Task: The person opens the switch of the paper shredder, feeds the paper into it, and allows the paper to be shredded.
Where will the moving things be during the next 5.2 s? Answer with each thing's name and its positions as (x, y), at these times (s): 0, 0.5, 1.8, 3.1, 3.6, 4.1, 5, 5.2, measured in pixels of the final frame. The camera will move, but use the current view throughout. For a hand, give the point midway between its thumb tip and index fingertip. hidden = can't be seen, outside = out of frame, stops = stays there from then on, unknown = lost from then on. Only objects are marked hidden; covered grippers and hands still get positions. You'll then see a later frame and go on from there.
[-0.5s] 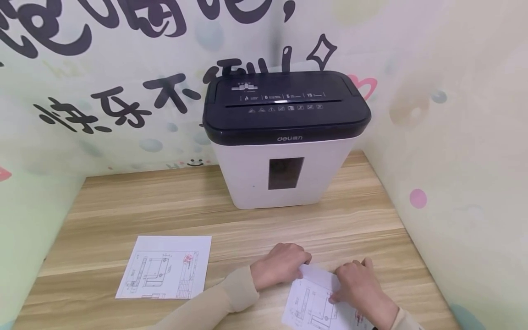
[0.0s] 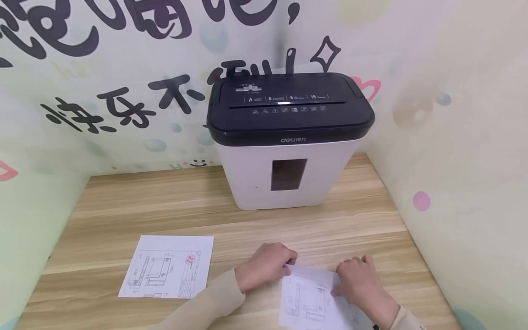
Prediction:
paper sheet with technical drawing: (322, 302) (296, 271) (282, 224) (284, 187) (283, 164) (286, 137) (283, 96) (284, 92)
left hand: (286, 269) (264, 242) (236, 210) (225, 183) (220, 162) (220, 138) (217, 97) (218, 92)
right hand: (336, 288) (322, 261) (326, 225) (339, 185) (341, 157) (347, 128) (356, 92) (357, 87)

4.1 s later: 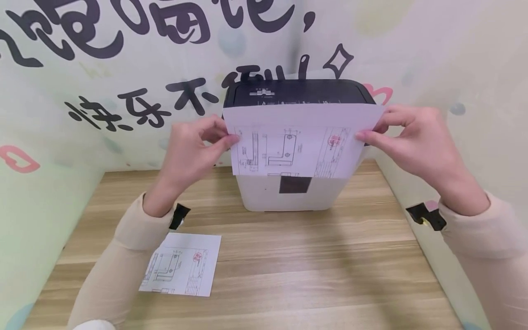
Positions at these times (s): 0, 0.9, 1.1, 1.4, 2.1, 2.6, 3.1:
paper sheet with technical drawing: (299, 140) (298, 101) (300, 97) (300, 87) (302, 71) (300, 68) hidden
left hand: (234, 139) (233, 100) (234, 95) (234, 86) (238, 70) (239, 67) unknown
right hand: (358, 134) (369, 98) (370, 94) (368, 83) (366, 68) (361, 66) unknown

